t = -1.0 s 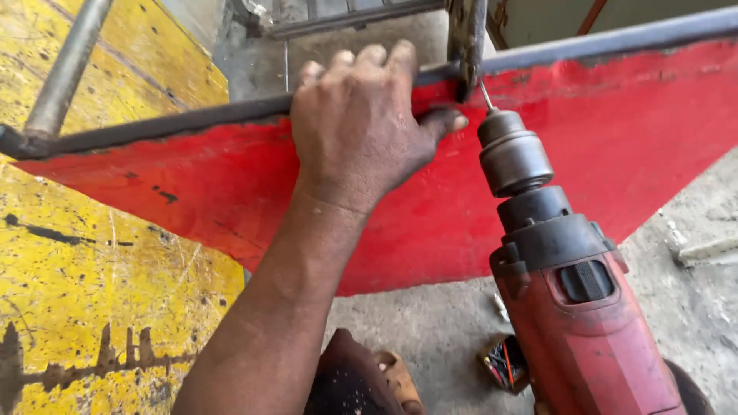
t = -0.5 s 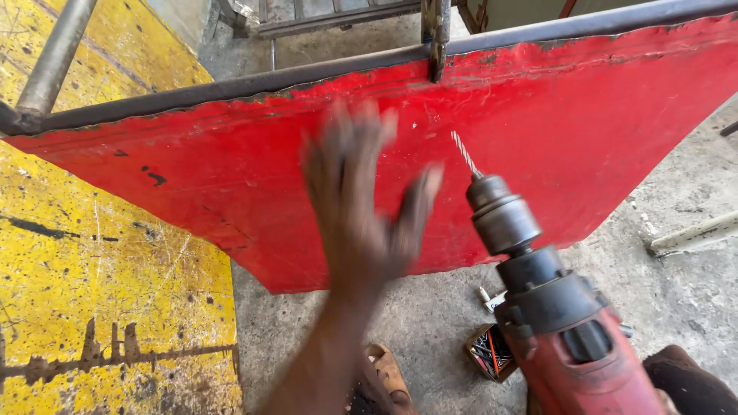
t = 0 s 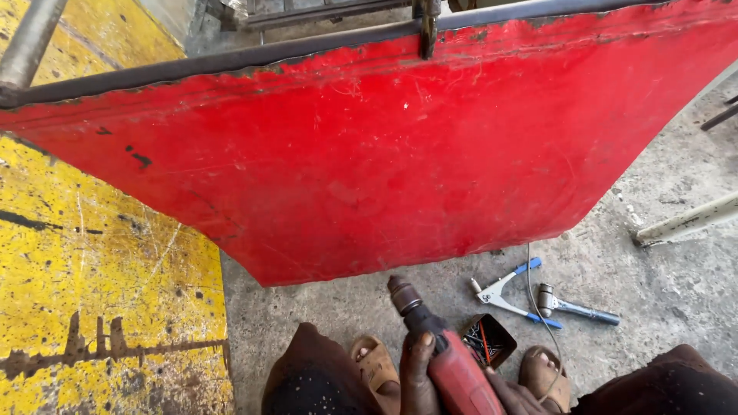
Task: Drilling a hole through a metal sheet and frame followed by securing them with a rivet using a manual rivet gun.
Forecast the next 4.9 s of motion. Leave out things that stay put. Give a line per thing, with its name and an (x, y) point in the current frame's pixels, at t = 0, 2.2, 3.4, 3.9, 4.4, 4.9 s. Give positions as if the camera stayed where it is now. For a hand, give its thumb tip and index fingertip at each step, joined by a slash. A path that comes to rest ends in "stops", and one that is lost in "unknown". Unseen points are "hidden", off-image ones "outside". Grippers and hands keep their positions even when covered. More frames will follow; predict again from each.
red electric drill: (447, 357) (405, 330) (413, 331) stops
square tin of rivets and bits: (488, 342) (488, 342) (488, 342) (488, 342) (499, 327) (495, 263)
left hand: (426, 342)/(439, 326) (426, 296)/(426, 310) unknown

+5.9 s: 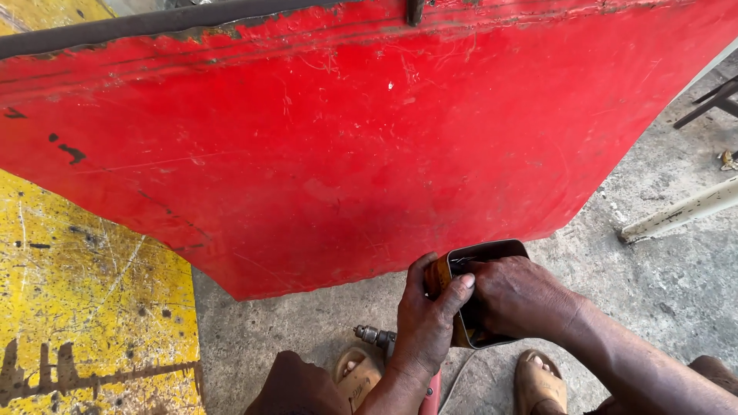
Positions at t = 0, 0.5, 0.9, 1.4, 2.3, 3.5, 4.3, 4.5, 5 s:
square tin of rivets and bits: (475, 293) (481, 295) (482, 295) (466, 278) (470, 283) (476, 294) (469, 283) stops
silver blind rivet: hidden hidden hidden hidden (501, 264) hidden (471, 275) (477, 272) (482, 273)
left hand: (466, 284)/(439, 259) (477, 287)/(440, 255) (483, 289)/(444, 254) (453, 268)/(423, 248) (449, 268)/(423, 248) (465, 280)/(438, 254) (438, 269)/(417, 249) (433, 268)/(417, 250) (430, 282)/(419, 259)
right hand: (484, 313)/(478, 298) (480, 313)/(478, 294) (469, 308)/(472, 299) (488, 286)/(481, 284) (514, 256)/(500, 256) (471, 320)/(473, 305) (494, 274)/(477, 273) (503, 267)/(486, 265) (509, 272)/(490, 268)

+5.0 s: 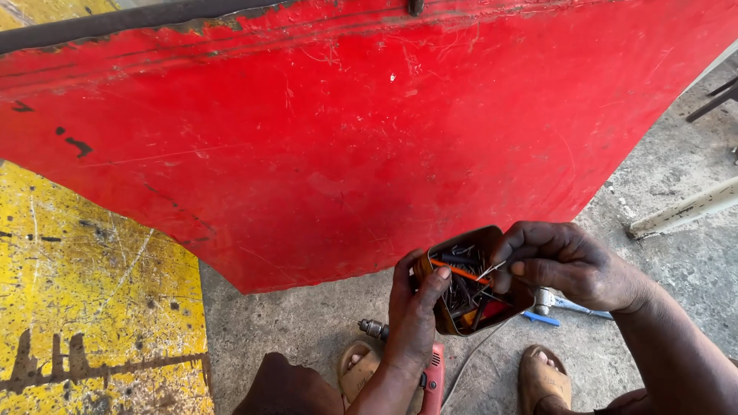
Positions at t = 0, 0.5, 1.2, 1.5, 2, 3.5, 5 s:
square tin of rivets and bits: (473, 281) (472, 271) (482, 288) (477, 284) (481, 279) (487, 295) (486, 305)
left hand: (439, 277)/(428, 254) (433, 269)/(419, 241) (470, 284)/(442, 246) (456, 270)/(436, 247) (442, 268)/(427, 244) (464, 276)/(446, 254) (440, 281)/(436, 256)
right hand: (520, 268)/(501, 264) (535, 267)/(525, 256) (486, 304)/(481, 287) (491, 284)/(480, 271) (504, 262)/(502, 264) (475, 319)/(475, 298) (492, 280)/(487, 267)

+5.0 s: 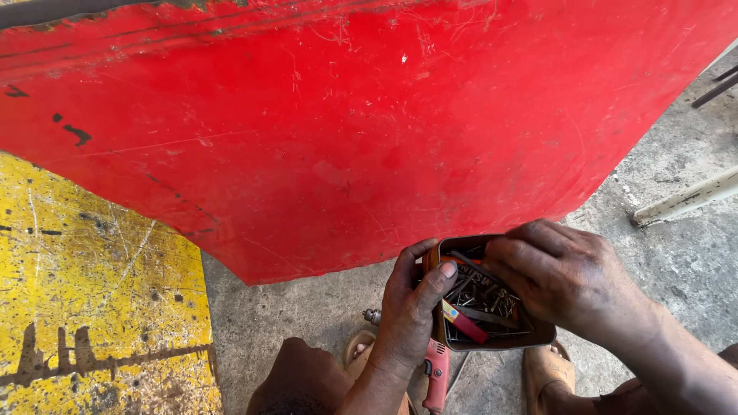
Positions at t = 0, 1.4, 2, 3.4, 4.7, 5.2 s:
square tin of rivets and bits: (490, 295) (480, 281) (481, 280) (454, 308) (451, 315) (451, 315)
silver blind rivet: hidden (493, 285) (496, 260) (559, 237) outside outside
left hand: (443, 271)/(438, 246) (438, 259)/(429, 242) (440, 259)/(427, 239) (451, 298)/(435, 298) outside outside
right hand: (497, 270)/(492, 257) (510, 269)/(502, 271) (519, 264)/(503, 257) (568, 244)/(554, 220) (467, 5)/outside (440, 14)/outside

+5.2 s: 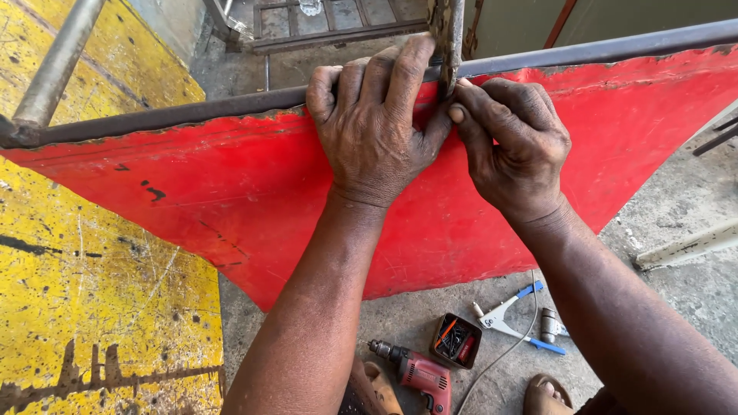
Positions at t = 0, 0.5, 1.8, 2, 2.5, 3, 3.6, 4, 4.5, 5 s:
blue-handled rivet gun: (505, 318) (505, 318) (495, 338) (502, 327) (534, 328) (564, 290) (492, 218) (490, 213) (488, 209) (483, 195)
silver blind rivet: (466, 90) (465, 90) (471, 111) (471, 111) (471, 111) (471, 111) (471, 111) (471, 111) (471, 111) hidden
left hand: (450, 84)/(423, 33) (455, 82)/(442, 35) (439, 91)/(429, 80) (444, 78)/(451, 78) (448, 82)/(469, 80) (458, 87)/(477, 80) (462, 96)/(475, 82) (463, 97)/(474, 79) (464, 96)/(475, 78) (445, 155)/(441, 121)
right hand: (455, 106)/(458, 84) (463, 106)/(470, 100) (495, 357)/(502, 351) (499, 343)/(505, 329) (524, 350)/(520, 334) (555, 304)/(552, 278) (514, 224)/(490, 191) (519, 216)/(487, 206) (523, 207)/(488, 206) (511, 180)/(479, 182)

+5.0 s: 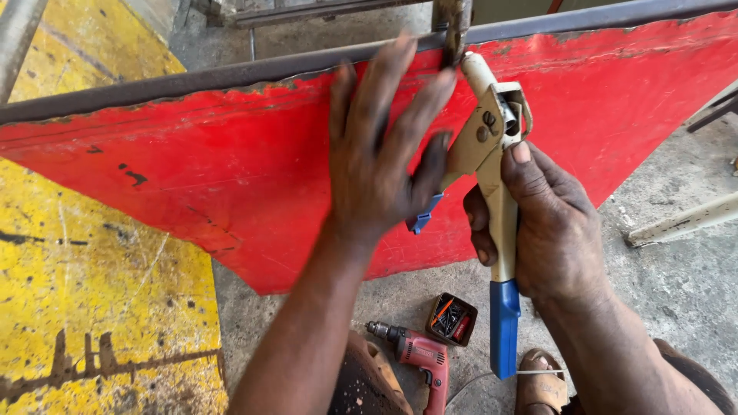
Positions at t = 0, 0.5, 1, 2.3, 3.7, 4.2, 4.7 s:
blue-handled rivet gun: (492, 167) (472, 176) (483, 168) (488, 156) (483, 158) (488, 148) (494, 157)
left hand: (447, 124)/(444, 82) (480, 315)/(417, 190) (507, 305)/(442, 202) (434, 224)/(453, 221) (468, 259)/(443, 209) (443, 224)/(449, 209) (440, 207)/(449, 202)
right hand: (524, 149)/(486, 154) (499, 161)/(467, 171) (510, 158)/(479, 168) (446, 151)/(441, 180) (436, 161)/(452, 170) (454, 153)/(452, 157) (466, 208)/(476, 180)

